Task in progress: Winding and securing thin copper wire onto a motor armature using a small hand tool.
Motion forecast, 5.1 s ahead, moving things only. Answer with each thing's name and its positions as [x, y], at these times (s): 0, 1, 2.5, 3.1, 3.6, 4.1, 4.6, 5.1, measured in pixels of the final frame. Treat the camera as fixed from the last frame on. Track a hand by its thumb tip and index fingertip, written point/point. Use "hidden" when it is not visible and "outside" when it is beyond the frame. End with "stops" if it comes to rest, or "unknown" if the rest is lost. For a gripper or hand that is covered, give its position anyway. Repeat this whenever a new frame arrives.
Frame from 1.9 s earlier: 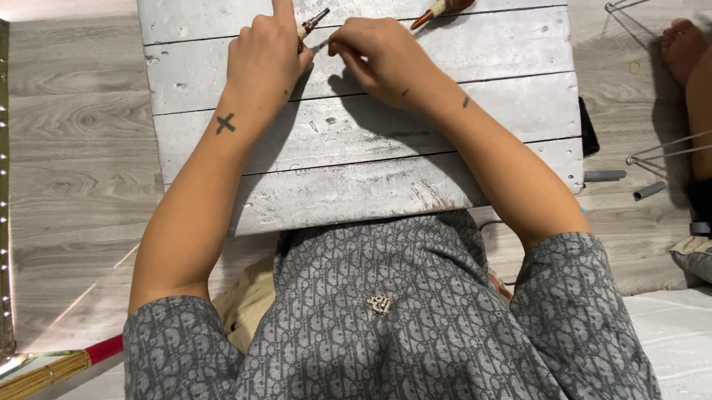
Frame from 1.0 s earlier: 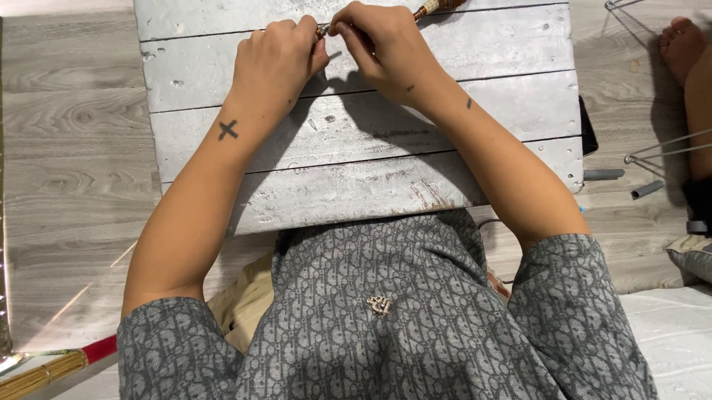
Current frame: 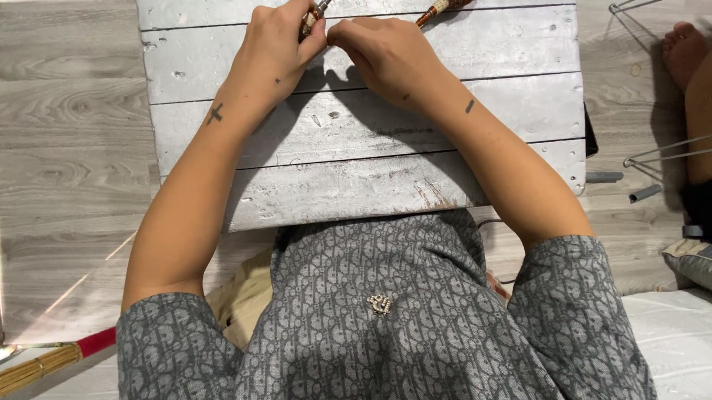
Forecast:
dark motor armature with steel shaft: [306, 27] [326, 45] [317, 42] [329, 80] [301, 46] [321, 94] [317, 68] [323, 80]
left hand: [319, 24]/[312, 26] [340, 43]/[336, 65] [341, 26]/[322, 22] [345, 82]/[332, 74] [332, 61]/[306, 29] [329, 116]/[324, 90] [326, 80]/[316, 53] [336, 102]/[333, 88]
right hand: [347, 39]/[337, 41] [353, 27]/[372, 47] [357, 26]/[354, 30] [353, 36]/[355, 51] [345, 41]/[341, 51] [344, 56]/[344, 59] [336, 64]/[340, 64] [359, 48]/[353, 56]

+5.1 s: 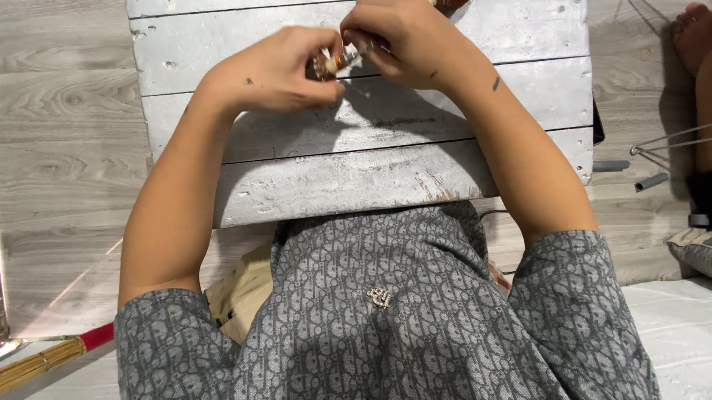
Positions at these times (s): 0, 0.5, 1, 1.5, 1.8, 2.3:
dark motor armature with steel shaft: [319, 68] [315, 62] [312, 44] [327, 66] [326, 46] [317, 41]
left hand: [333, 92]/[330, 76] [321, 76]/[302, 63] [327, 57]/[326, 36] [325, 75]/[309, 60] [322, 61]/[305, 40] [316, 49]/[304, 36]
right hand: [357, 34]/[350, 42] [334, 44]/[355, 47] [348, 31]/[336, 39] [347, 32]/[350, 36] [343, 29]/[348, 35] [338, 28]/[333, 30]

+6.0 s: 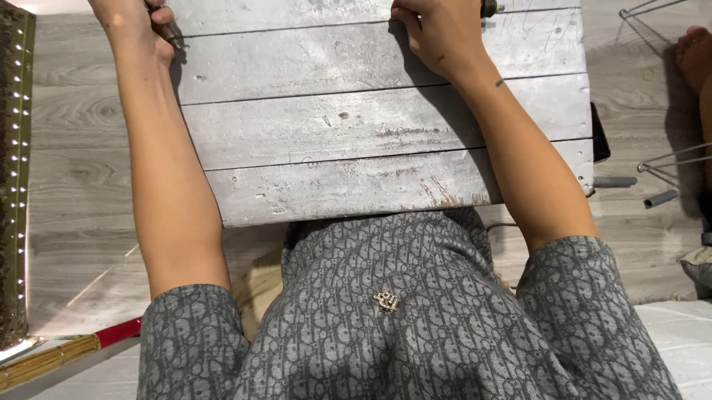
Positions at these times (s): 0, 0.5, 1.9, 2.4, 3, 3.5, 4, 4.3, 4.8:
dark motor armature with steel shaft: [159, 22] [149, 12] [313, 22] [318, 31] [316, 32] [346, 95] [317, 51] [314, 44] [316, 95]
armature wound with bright copper wire: [484, 7] [485, 6] [449, 5] stops
left hand: outside outside outside/[334, 43] [348, 12]/[340, 18] [344, 8]/[333, 13] [354, 115]/[352, 75] [324, 69]/[318, 27] [328, 60]/[314, 18] [330, 102]/[332, 68]
right hand: [396, 8]/[401, 19] [398, 10]/[398, 15] [346, 53]/[332, 36] [350, 53]/[354, 55] [359, 29]/[364, 36] [361, 57]/[365, 62] [352, 47]/[346, 47] [356, 39]/[352, 42] [344, 46]/[352, 52]

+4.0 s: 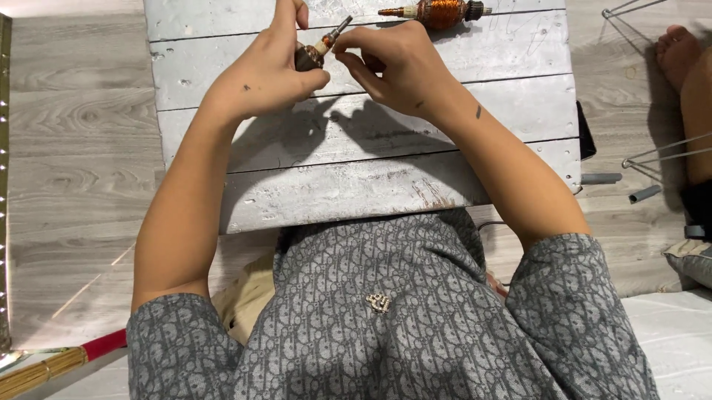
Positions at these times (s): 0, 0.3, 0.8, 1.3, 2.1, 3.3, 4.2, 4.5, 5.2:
dark motor armature with steel shaft: [306, 59] [303, 52] [306, 103] [305, 90] [276, 84] [316, 101] [295, 81] [311, 105] [302, 44]
left hand: [314, 77]/[306, 34] [317, 68]/[302, 26] [320, 111]/[322, 76] [312, 102]/[311, 76] [298, 76]/[288, 49] [323, 117]/[325, 82] [308, 77]/[310, 38] [317, 116]/[324, 82] [313, 57]/[295, 23]
right hand: [342, 54]/[336, 54] [345, 46]/[341, 49] [334, 53]/[341, 58] [324, 70]/[331, 74] [324, 75]/[331, 76] [335, 67]/[347, 70] [346, 56]/[335, 60] [338, 67]/[341, 64] [352, 52]/[345, 52]

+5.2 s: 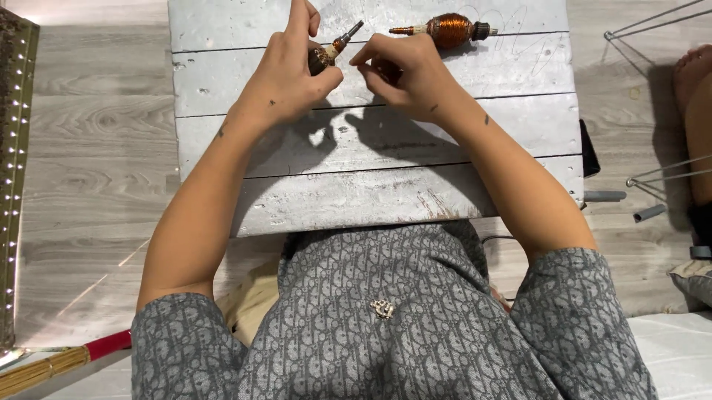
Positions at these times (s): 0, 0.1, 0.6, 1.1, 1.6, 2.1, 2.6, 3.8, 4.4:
dark motor armature with steel shaft: [317, 61] [318, 67] [341, 99] [333, 75] [316, 63] [330, 97] [332, 92] [321, 61] [280, 39]
left hand: [327, 73]/[311, 42] [330, 77]/[316, 46] [355, 110]/[349, 84] [346, 85]/[331, 59] [337, 57]/[313, 39] [350, 111]/[334, 89] [346, 95]/[331, 81] [343, 39]/[338, 37] outside
right hand: [363, 69]/[356, 69] [366, 63]/[357, 66] [370, 51]/[366, 57] [363, 69]/[353, 68] [363, 66]/[358, 66] [350, 83]/[364, 80] [347, 84]/[353, 83] [427, 73]/[411, 27] [437, 49]/[448, 37]

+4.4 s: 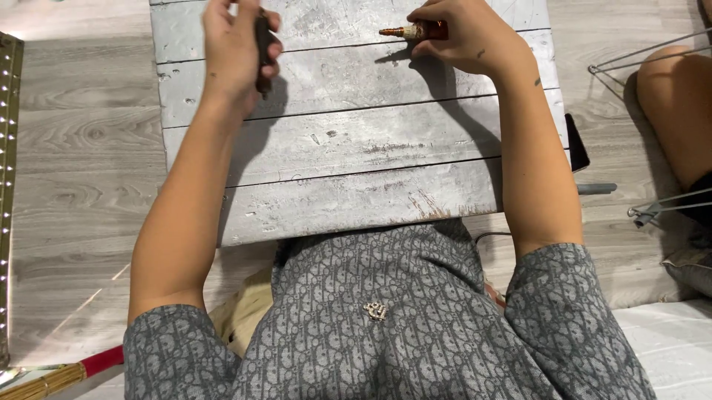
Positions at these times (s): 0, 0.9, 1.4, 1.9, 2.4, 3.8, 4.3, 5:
dark motor armature with steel shaft: [263, 47] [156, 13] [158, 22] [164, 30] [156, 25] [316, 91] [298, 67] [300, 80]
armature wound with bright copper wire: [432, 30] [433, 31] [465, 29] [465, 29] [467, 29] [438, 29] stops
left hand: outside/[248, 2] outside outside [144, 3]/outside outside [331, 104]/[314, 72] [320, 77]/[299, 43] [316, 92]/[299, 59]
right hand: [420, 50]/[430, 39] [409, 38]/[398, 16] [390, 27]/[390, 27] [391, 33]/[394, 36] [392, 30]/[394, 32] [335, 87]/[336, 92] [343, 65]/[332, 68] [330, 84]/[326, 86]

